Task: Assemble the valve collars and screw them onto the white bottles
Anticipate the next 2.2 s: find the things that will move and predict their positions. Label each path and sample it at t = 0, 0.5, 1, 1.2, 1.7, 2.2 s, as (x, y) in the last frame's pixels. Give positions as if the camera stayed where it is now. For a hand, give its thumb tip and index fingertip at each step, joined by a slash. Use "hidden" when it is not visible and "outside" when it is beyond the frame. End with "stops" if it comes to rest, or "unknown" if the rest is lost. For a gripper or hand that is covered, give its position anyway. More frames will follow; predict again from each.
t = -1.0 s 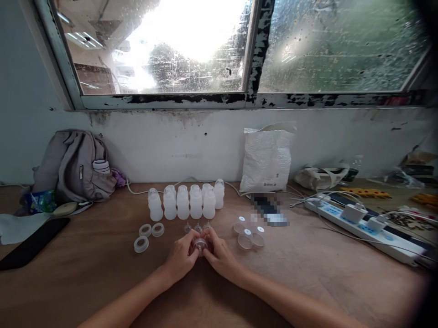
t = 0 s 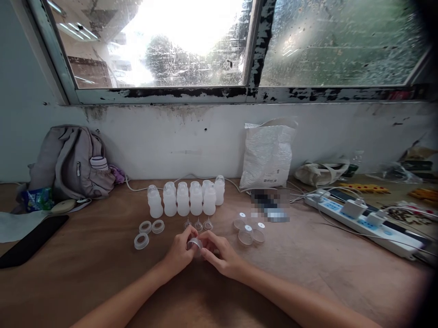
translucent collar with clear valve: (195, 245) (194, 238) (196, 235) (195, 234) (187, 235) (188, 234)
left hand: (195, 245)/(198, 241) (199, 237)/(194, 229) (195, 233)/(197, 230) (192, 229)/(197, 227) (196, 237)/(186, 231) (197, 235)/(195, 231)
right hand: (203, 250)/(199, 243) (204, 240)/(202, 233) (206, 234)/(209, 235) (206, 236)/(208, 237) (204, 166)/(206, 165) (195, 166)/(204, 169)

